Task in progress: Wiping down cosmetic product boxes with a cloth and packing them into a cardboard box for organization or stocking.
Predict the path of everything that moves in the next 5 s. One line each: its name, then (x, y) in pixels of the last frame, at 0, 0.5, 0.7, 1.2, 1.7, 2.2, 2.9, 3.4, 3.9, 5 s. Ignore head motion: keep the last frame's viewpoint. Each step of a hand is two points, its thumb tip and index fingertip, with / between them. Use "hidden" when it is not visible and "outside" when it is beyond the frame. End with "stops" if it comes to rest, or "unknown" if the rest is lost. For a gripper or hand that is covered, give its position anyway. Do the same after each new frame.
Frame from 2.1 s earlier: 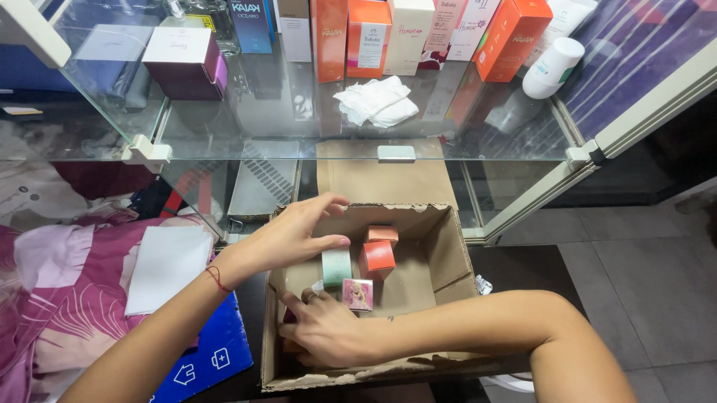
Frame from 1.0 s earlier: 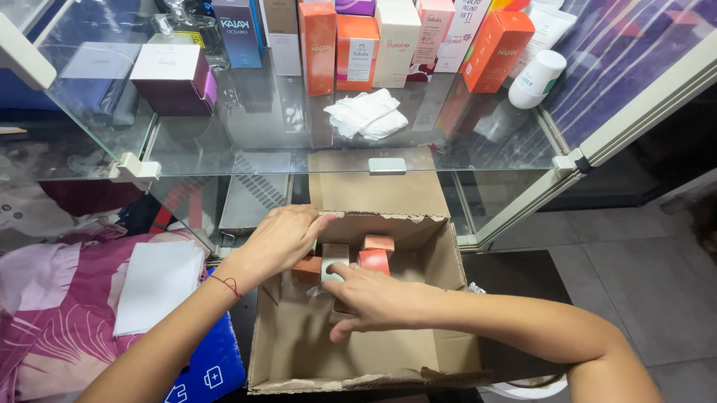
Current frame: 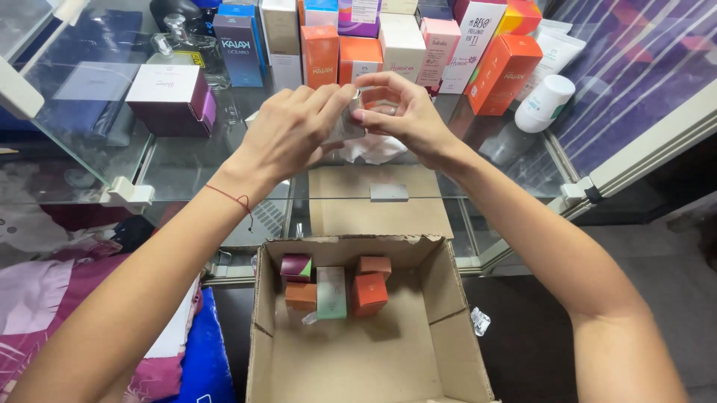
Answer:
tall cream carton with pink patterned top: (308, 127) (292, 119) (292, 119) (288, 117) (285, 116) (283, 113) (290, 123) (292, 125) (271, 112) (249, 122)
dark purple spray bottle: hidden hidden hidden hidden hidden hidden hidden hidden (337, 93) (360, 91)
small dark purple bottle cap: hidden hidden hidden hidden hidden hidden hidden hidden (380, 78) (398, 73)
left hand: (352, 145)/(348, 89) (348, 136)/(343, 95) (342, 138)/(342, 94) (346, 131)/(341, 86) (349, 130)/(342, 75) (345, 123)/(334, 67) (358, 140)/(354, 91) (360, 146)/(352, 109) (334, 121)/(324, 72) (365, 106)/(370, 67)
right hand: (355, 117)/(355, 87) (349, 115)/(354, 75) (346, 116)/(357, 74) (360, 98)/(357, 72) (369, 107)/(349, 115) (348, 108)/(348, 123) (346, 125)/(346, 117) (344, 138)/(345, 129) (385, 75)/(378, 60) (393, 68)/(388, 59)

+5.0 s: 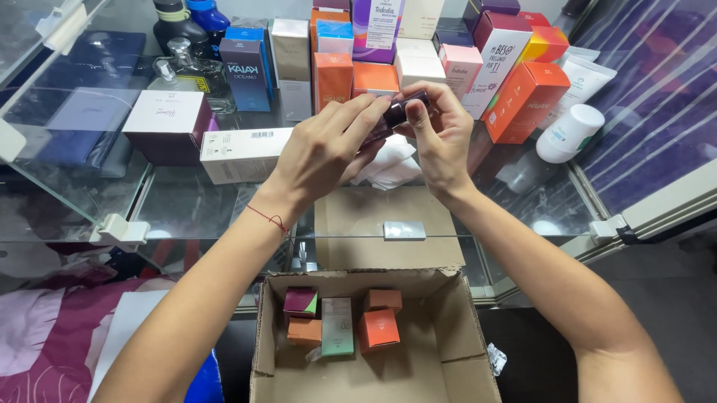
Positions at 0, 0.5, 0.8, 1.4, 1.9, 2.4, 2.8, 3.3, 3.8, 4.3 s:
dark purple spray bottle: (375, 123) (369, 124) (371, 125) (364, 121) (358, 124) (378, 140) (370, 126) (374, 124) (369, 114) (375, 121)
small dark purple bottle cap: (416, 103) (448, 101) (450, 153) hidden hidden hidden hidden hidden (445, 157) (449, 125)
crumpled white cloth: (389, 165) (389, 165) (389, 165) (430, 113) (390, 110) (401, 121) (402, 108) (413, 94) (452, 107) (447, 163)
left hand: (380, 137)/(388, 99) (383, 140)/(381, 96) (385, 138)/(383, 97) (378, 128)/(369, 89) (378, 124)/(388, 110) (394, 151)/(395, 106) (388, 132)/(401, 110) (381, 126)/(399, 115) (378, 122)/(390, 99) (386, 132)/(392, 104)
right hand: (412, 101)/(406, 89) (435, 102)/(443, 82) (436, 161)/(443, 135) (433, 121)/(444, 126) (405, 119)/(397, 109) (418, 121)/(410, 116) (417, 111)/(412, 100) (420, 108)/(430, 91) (469, 98)/(462, 92) (441, 131)/(439, 112)

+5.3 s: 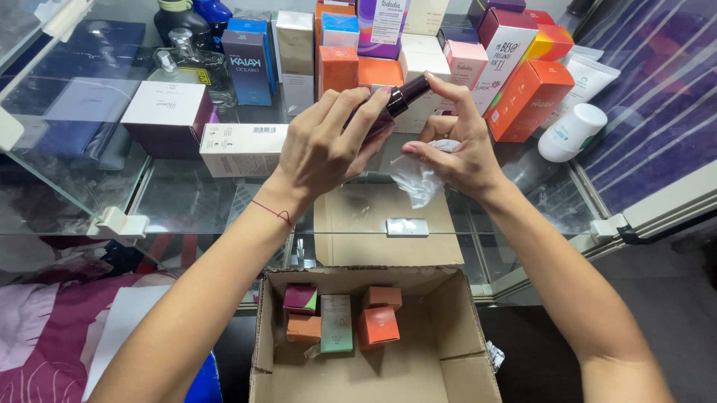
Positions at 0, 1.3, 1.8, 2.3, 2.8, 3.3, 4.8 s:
dark purple spray bottle: (375, 115) (386, 120) (383, 113) (402, 114) (394, 114) (391, 117) (380, 82)
small dark purple bottle cap: (417, 87) (430, 105) (421, 76) (445, 39) (433, 40) (439, 46) (398, 24)
crumpled white cloth: (420, 176) (432, 88) (439, 86) (431, 80) (420, 87) (421, 81) (375, 130)
left hand: (391, 119)/(386, 89) (393, 112)/(412, 108) (405, 125)/(382, 84) (402, 92)/(405, 56) (400, 113)/(413, 93) (418, 137)/(394, 97) (330, 56)/(379, 37)
right hand: (404, 148)/(429, 79) (456, 84)/(439, 100) (453, 101)/(452, 68) (446, 113)/(429, 94) (430, 127)/(421, 115) (428, 128)/(420, 108) (383, 156)/(360, 146)

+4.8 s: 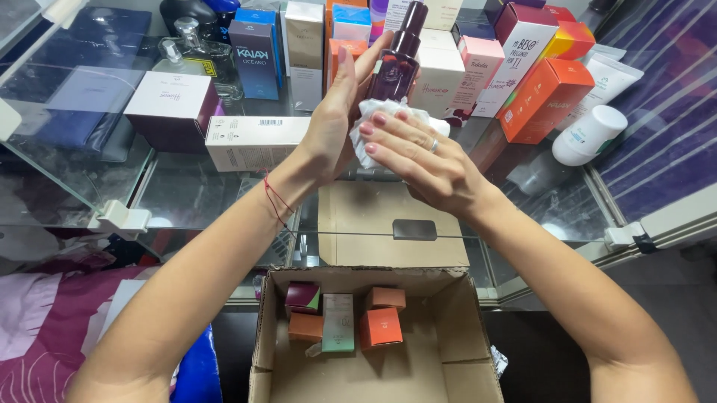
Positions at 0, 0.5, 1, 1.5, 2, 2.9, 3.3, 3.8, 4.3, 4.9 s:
tall cream carton with pink patterned top: (267, 142) (267, 142) (267, 142) (267, 142) (267, 142) (267, 142) (282, 138) (279, 144) (322, 121) (334, 119)
dark purple spray bottle: (392, 78) (400, 116) (391, 86) (407, 125) (383, 98) (403, 124) (395, 105) (391, 105) (400, 98) (404, 112)
small dark purple bottle cap: (414, 17) (442, 44) (428, 22) (446, 63) (381, 33) (456, 106) (466, 91) (462, 88) (483, 89) (481, 87)
crumpled white cloth: (387, 129) (422, 87) (384, 137) (412, 93) (409, 139) (436, 158) stops
left hand: (341, 49)/(392, 31) (391, 81)/(420, 66) (387, 72)/(400, 83) (370, 61)/(430, 75) (379, 64)/(413, 83) (424, 151)/(399, 73) (348, 162)/(347, 100) (337, 173)/(332, 134) (370, 166)/(341, 86) (374, 169)/(350, 88)
right hand: (392, 156)/(369, 145) (455, 118)/(421, 88) (386, 176)/(362, 163) (432, 114)/(403, 97) (375, 177)/(353, 168) (419, 143)/(417, 93) (422, 114)/(423, 76) (439, 95)/(415, 72) (452, 103)/(436, 71) (440, 114)/(455, 86)

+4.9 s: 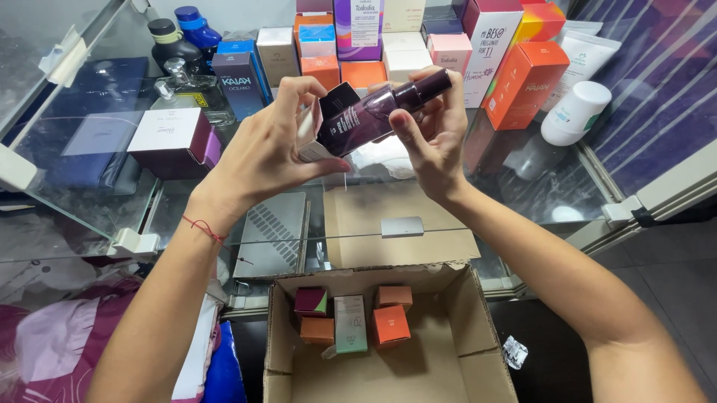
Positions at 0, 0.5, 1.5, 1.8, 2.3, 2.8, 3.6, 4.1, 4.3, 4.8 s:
tall cream carton with pink patterned top: (308, 132) (335, 124) (320, 125) (329, 124) (315, 128) (309, 139) (333, 148) (322, 136) (319, 143) (265, 92)
crumpled white cloth: (387, 159) (387, 159) (387, 159) (387, 159) (387, 159) (369, 151) (279, 113) (326, 94) (294, 107) (284, 171)
left hand: (352, 174)/(318, 101) (375, 149)/(358, 91) (359, 154)/(319, 99) (368, 150)/(336, 108) (335, 132)/(318, 92) (282, 109)/(299, 91) (350, 136)/(307, 149) (294, 103)/(334, 103) (285, 100)/(331, 96) (201, 67)/(267, 36)
right hand: (398, 115)/(413, 87) (359, 131)/(361, 107) (361, 144)/(355, 128) (363, 137)/(366, 123) (353, 166)/(331, 125) (368, 170)/(369, 137) (321, 108)/(286, 99) (383, 93)/(338, 68) (342, 120)/(316, 93) (317, 183)/(293, 167)

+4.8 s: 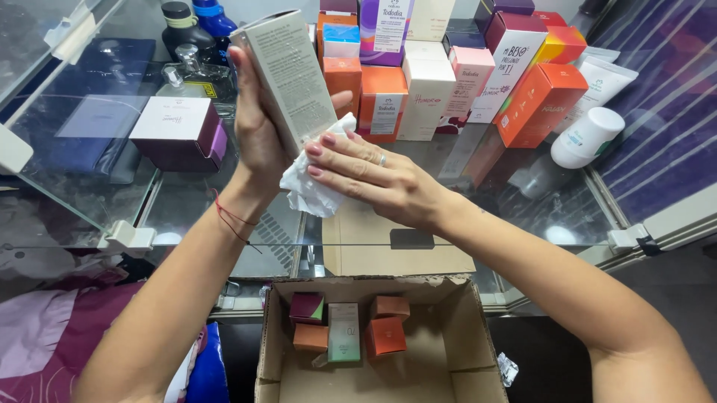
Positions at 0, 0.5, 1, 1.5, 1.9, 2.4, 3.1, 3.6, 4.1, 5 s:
tall cream carton with pink patterned top: (291, 90) (358, 70) (372, 115) (349, 86) (364, 124) (339, 101) (361, 122) (375, 144) (384, 155) (386, 152)
crumpled white cloth: (316, 177) (364, 158) (358, 124) (337, 150) (401, 81) (383, 95) (386, 169) (399, 124) (414, 72) (451, 123)
left hand: (230, 58)/(297, 32) (321, 15)/(371, 14) (359, 54)/(414, 68) (337, 52)/(385, 62) (361, 99)/(385, 50) (344, 113)/(325, 24) (388, 154)/(375, 60) (383, 160)/(388, 103) (385, 151)/(406, 84) (396, 148)/(394, 95)
right hand: (334, 189)/(313, 170) (405, 164)/(383, 141) (402, 140)/(373, 110) (379, 154)/(347, 137) (408, 142)/(396, 89) (391, 106)/(359, 126) (348, 130)/(336, 98) (373, 135)/(392, 142) (427, 81)/(398, 97) (478, 128)/(454, 116)

